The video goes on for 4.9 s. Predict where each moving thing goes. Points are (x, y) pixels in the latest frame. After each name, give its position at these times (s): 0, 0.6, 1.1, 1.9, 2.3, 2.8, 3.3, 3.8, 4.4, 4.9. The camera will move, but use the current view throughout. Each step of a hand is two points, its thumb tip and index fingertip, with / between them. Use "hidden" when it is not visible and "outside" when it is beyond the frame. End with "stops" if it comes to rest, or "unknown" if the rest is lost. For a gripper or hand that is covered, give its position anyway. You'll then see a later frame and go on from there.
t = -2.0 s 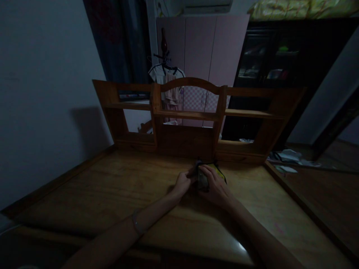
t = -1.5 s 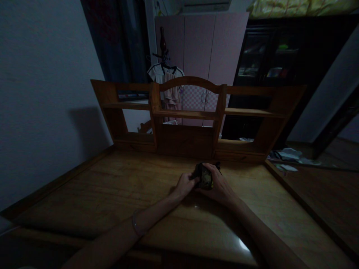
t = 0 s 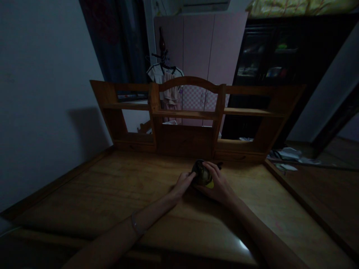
right hand: (200, 185)/(203, 164) (200, 189)/(202, 165) (198, 189)/(201, 167) (199, 195)/(202, 168) (197, 193)/(202, 168) (197, 192)/(200, 168) (198, 189)/(203, 165) (199, 188)/(203, 163) stops

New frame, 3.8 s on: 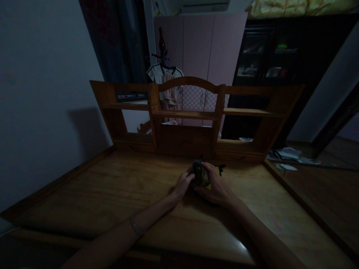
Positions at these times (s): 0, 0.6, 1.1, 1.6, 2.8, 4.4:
small clear glass cup: (204, 176) (204, 174) (201, 177) (205, 175) (207, 175) (191, 178)
gray and yellow cleaning cloth: (197, 169) (196, 170) (195, 170) (196, 170) hidden (204, 183)

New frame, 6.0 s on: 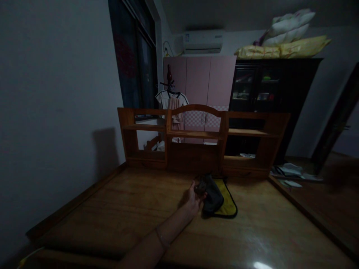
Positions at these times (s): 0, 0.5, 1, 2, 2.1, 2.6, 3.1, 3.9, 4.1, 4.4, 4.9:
small clear glass cup: (201, 188) (201, 189) (203, 189) (207, 189) (208, 188) (212, 193) stops
gray and yellow cleaning cloth: (215, 198) (215, 198) (211, 166) (212, 210) (213, 211) (212, 215) stops

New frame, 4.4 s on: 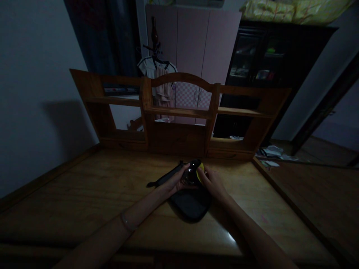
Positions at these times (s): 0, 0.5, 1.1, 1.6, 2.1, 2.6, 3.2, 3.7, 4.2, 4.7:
small clear glass cup: (191, 175) (190, 176) (194, 177) (193, 175) (193, 175) (195, 173) (199, 175) stops
left hand: (189, 165)/(197, 169) (191, 167)/(196, 169) (196, 174)/(199, 173) (196, 176)/(198, 174) (193, 180)/(194, 167) (197, 179)/(198, 167) (197, 175)/(198, 168) (194, 171)/(197, 168) (197, 177)/(198, 166) (199, 178)/(199, 166)
right hand: (200, 170)/(200, 173) (198, 175)/(197, 171) (202, 174)/(200, 174) (202, 174)/(200, 172) (203, 175)/(200, 166) (205, 175)/(200, 164) stops

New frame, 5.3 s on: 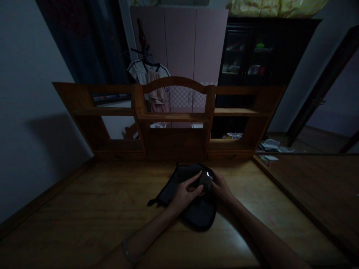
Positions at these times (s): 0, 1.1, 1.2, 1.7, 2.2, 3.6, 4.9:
small clear glass cup: (205, 180) (203, 183) (202, 182) (197, 184) (192, 184) stops
left hand: (203, 187)/(201, 173) (202, 186)/(200, 172) (201, 184)/(199, 173) (194, 176)/(198, 177) (199, 187)/(197, 178) (189, 173)/(189, 175) (196, 181)/(193, 180)
right hand: (208, 178)/(204, 171) (206, 180)/(203, 171) (207, 180)/(203, 172) (208, 181)/(202, 174) (206, 182)/(201, 174) (202, 179)/(198, 180) (203, 180)/(203, 180)

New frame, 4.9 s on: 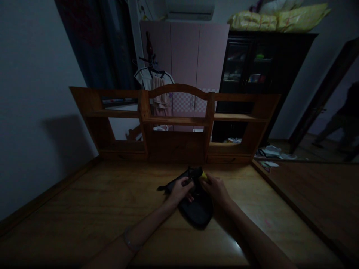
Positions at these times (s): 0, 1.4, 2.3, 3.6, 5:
left hand: (195, 181)/(193, 181) (186, 173)/(192, 174) (190, 174)/(191, 176) (187, 173)/(192, 180) (199, 186)/(196, 180)

